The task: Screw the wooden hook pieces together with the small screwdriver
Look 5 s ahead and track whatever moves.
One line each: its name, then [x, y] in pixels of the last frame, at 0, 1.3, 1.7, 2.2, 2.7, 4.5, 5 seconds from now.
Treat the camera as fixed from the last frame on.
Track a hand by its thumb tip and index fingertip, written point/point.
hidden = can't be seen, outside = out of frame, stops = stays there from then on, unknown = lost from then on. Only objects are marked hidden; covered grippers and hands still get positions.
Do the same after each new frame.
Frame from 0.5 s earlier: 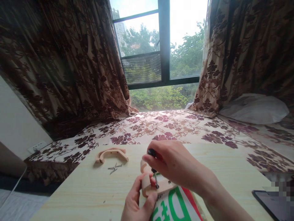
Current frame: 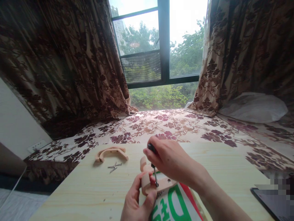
curved wooden hook piece: [153, 185] [149, 188] [148, 188] [149, 188] [154, 187] [150, 187] [148, 189]
left hand: [157, 184]/[153, 178] [159, 190]/[152, 180] [157, 188]/[146, 172] [157, 187]/[150, 176] [156, 187]/[150, 176] [157, 186]/[149, 177] [156, 187]/[148, 176]
right hand: [148, 150]/[152, 153] [148, 164]/[154, 170] [148, 163]/[152, 166] [145, 164]/[154, 170] [147, 155]/[151, 158] [147, 165]/[152, 168] [142, 167]/[150, 169]

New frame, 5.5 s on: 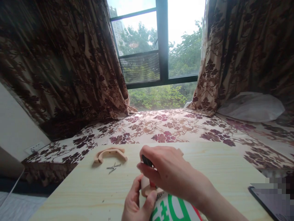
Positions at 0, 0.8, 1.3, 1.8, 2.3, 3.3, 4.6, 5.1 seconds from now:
small black-handled screwdriver: [148, 164] [151, 163] [154, 167] [153, 165] [153, 166] [151, 167] [154, 167] [150, 165]
right hand: [144, 164]/[149, 166] [147, 159]/[150, 164] [148, 160]/[154, 166] [146, 159]/[153, 163] [148, 161]/[153, 166] [145, 168]/[149, 171] [147, 157]/[154, 162] [143, 166]/[152, 169]

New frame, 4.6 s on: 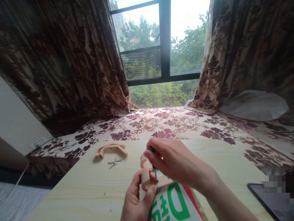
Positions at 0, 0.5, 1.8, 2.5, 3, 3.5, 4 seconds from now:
right hand: [147, 152]/[154, 158] [144, 161]/[153, 164] [145, 158]/[151, 163] [149, 152]/[155, 156] [146, 153]/[153, 155] [146, 153]/[156, 158] [143, 157]/[152, 160]

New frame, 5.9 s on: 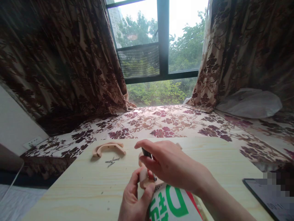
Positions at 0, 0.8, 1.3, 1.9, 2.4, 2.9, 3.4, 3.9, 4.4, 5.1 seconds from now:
small black-handled screwdriver: [148, 157] [149, 158] [149, 157] hidden hidden [150, 169] hidden hidden hidden hidden
left hand: [155, 181]/[151, 173] [155, 182]/[150, 172] [156, 182]/[151, 173] [151, 179]/[145, 171] [153, 180]/[147, 170] stops
right hand: [144, 157]/[136, 149] [142, 159]/[149, 162] [140, 157]/[146, 157] [144, 170]/[147, 168] [148, 174]/[151, 170] [149, 171]/[151, 168] [146, 167]/[146, 163] [147, 168]/[150, 163] [150, 168]/[153, 165] [149, 170]/[146, 166]

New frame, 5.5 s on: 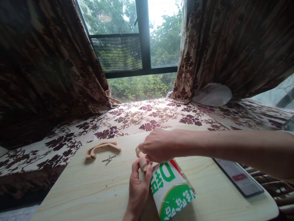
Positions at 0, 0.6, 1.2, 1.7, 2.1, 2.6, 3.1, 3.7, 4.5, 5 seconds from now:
small black-handled screwdriver: hidden [149, 157] hidden hidden hidden hidden hidden hidden [150, 148] [149, 148]
left hand: [151, 165]/[145, 160] [152, 165]/[145, 160] [152, 166]/[145, 160] [152, 166]/[145, 160] [151, 166]/[145, 160] [149, 165]/[142, 158] [149, 166]/[144, 160] [151, 167]/[144, 159] [150, 157]/[146, 152] [151, 161]/[148, 156]
right hand: [149, 157]/[145, 154] [150, 155]/[150, 156] [148, 160]/[149, 158] [154, 163]/[156, 162] [159, 161]/[162, 164] [150, 155]/[146, 157] [145, 165]/[148, 160] [147, 155]/[142, 154] [150, 142]/[149, 144] [147, 145]/[143, 144]

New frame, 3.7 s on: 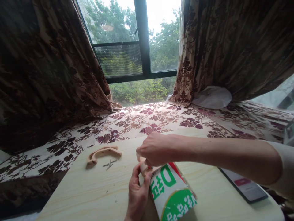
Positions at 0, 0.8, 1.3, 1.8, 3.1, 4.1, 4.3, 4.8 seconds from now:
curved wooden hook piece: [146, 169] [148, 164] [148, 164] [153, 165] [150, 162] stops
left hand: [152, 171]/[145, 163] [151, 161]/[147, 156] [152, 165]/[149, 160] [153, 168]/[151, 164] [154, 161]/[150, 156] stops
right hand: [147, 159]/[143, 158] [150, 146]/[149, 148] [148, 149]/[144, 148] [151, 147]/[146, 144] [149, 149]/[144, 145] stops

